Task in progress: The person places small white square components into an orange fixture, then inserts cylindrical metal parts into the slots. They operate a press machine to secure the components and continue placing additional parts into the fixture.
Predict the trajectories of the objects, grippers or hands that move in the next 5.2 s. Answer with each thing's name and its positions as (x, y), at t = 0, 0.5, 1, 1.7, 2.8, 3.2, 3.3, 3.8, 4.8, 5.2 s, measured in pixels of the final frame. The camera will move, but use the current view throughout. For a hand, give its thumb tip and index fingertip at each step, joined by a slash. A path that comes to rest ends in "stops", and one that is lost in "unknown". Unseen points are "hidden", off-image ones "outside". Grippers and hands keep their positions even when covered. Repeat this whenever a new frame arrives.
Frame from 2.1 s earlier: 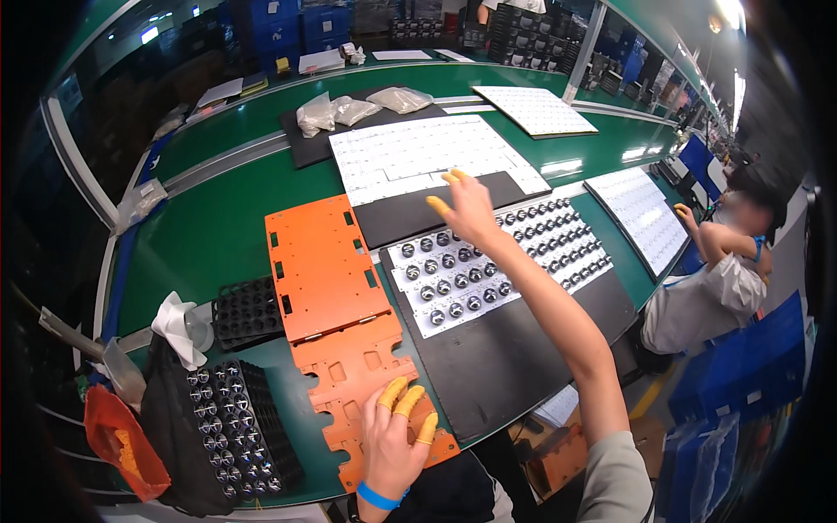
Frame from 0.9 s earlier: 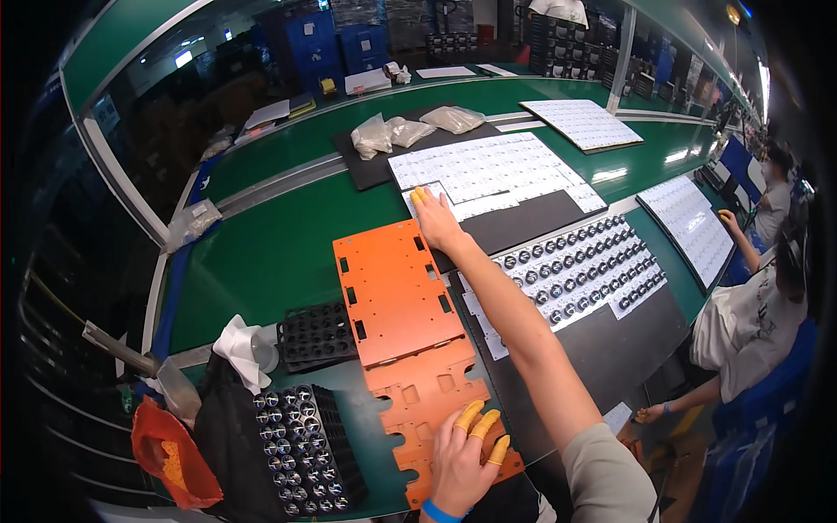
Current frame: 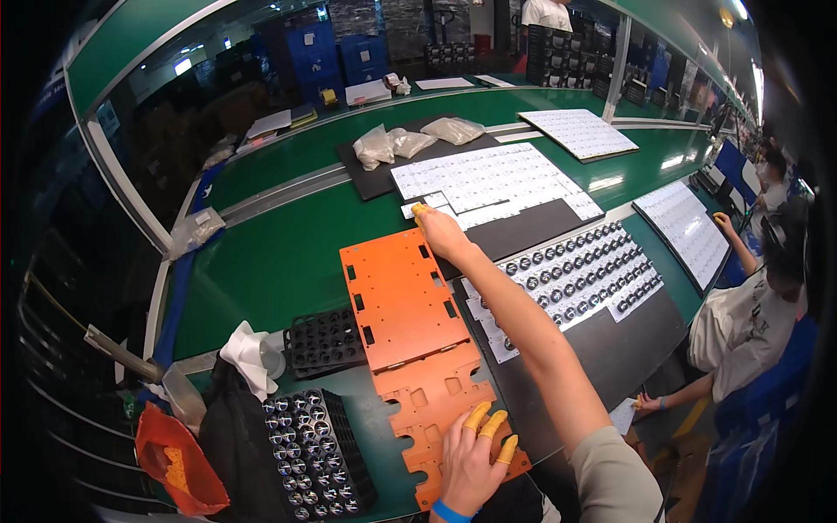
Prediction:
white square component strip: (446, 213) (440, 222) (427, 222) (428, 221) hidden hidden hidden (431, 226) (435, 276) (413, 414)
left hand: (513, 440)/(500, 414) (512, 437)/(501, 413) (511, 434)/(495, 407) (514, 436)/(498, 407) (512, 433)/(497, 408) (511, 434)/(498, 409) (511, 434)/(498, 409) (512, 434)/(499, 409) (499, 428)/(477, 400) (388, 411)/(414, 384)
right hand: (421, 222)/(422, 220) (427, 246)/(427, 234) (427, 237)/(431, 236) (432, 231)/(437, 222) (430, 245)/(431, 238) (429, 240)/(431, 237) (429, 239)/(430, 237) (433, 239)/(436, 236) (440, 265)/(435, 259) (450, 418)/(420, 407)

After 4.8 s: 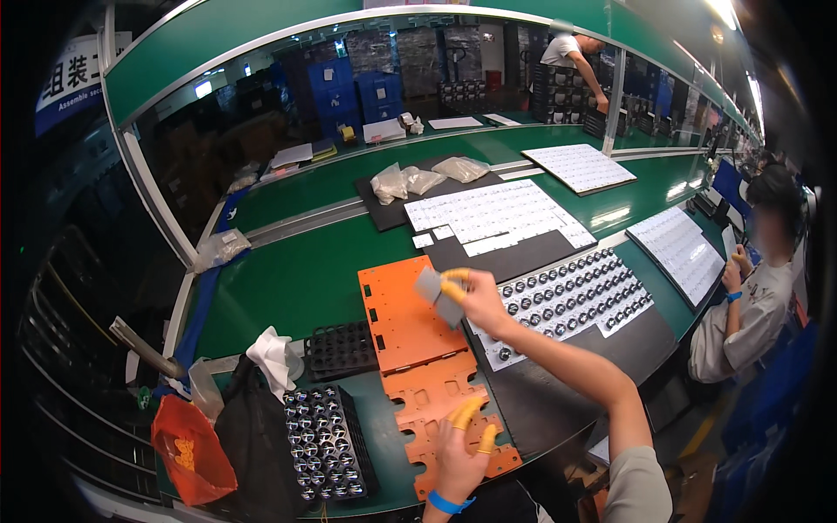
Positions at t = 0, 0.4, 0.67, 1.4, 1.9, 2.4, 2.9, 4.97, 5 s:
white square component strip: (439, 295) (416, 410) (413, 419) (416, 421) (419, 440) (424, 447) (424, 448) (419, 439) (418, 439)
small white square component: (443, 233) (443, 233) (443, 233) (443, 233) (440, 234) (437, 235) (434, 236) (438, 216) (436, 218)
left hand: (492, 428)/(473, 402) (394, 405)/(417, 384) (393, 407)/(414, 386) (394, 401)/(413, 389) (402, 418)/(420, 419) (409, 426)/(432, 424) (412, 430)/(433, 425) (402, 417)/(427, 413) (402, 417)/(426, 412)
right hand: (444, 285)/(440, 281) (448, 415)/(421, 401) (445, 417)/(420, 403) (421, 411)/(413, 392) (425, 243)/(430, 238) (425, 246)/(427, 241) (431, 246)/(441, 238) (447, 221)/(442, 206) (446, 221)/(441, 205)

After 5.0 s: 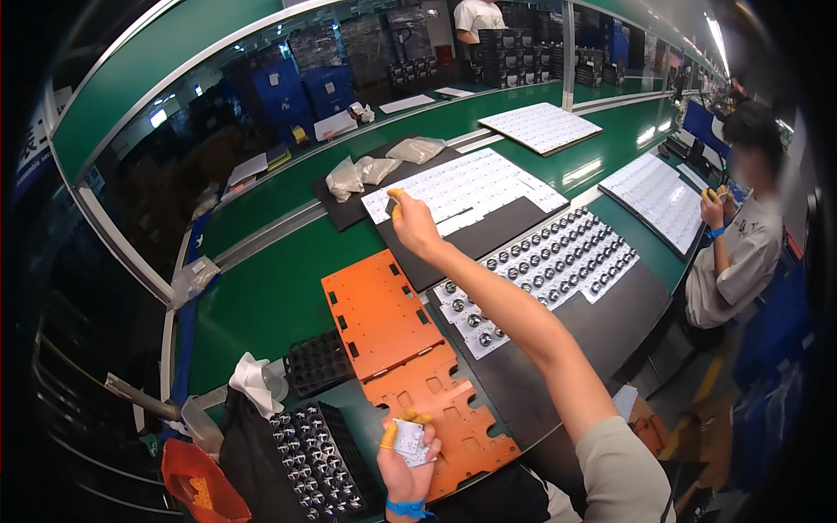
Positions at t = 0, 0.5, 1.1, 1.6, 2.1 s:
white square component strip: (409, 442) (388, 431) (406, 444) (414, 446) (421, 438)
left hand: (390, 422)/(413, 413) (363, 425)/(386, 408) (377, 427)/(396, 422) (393, 433)/(402, 425) (410, 433)/(406, 416)
right hand: (402, 209)/(394, 193) (409, 457)/(380, 444) unknown

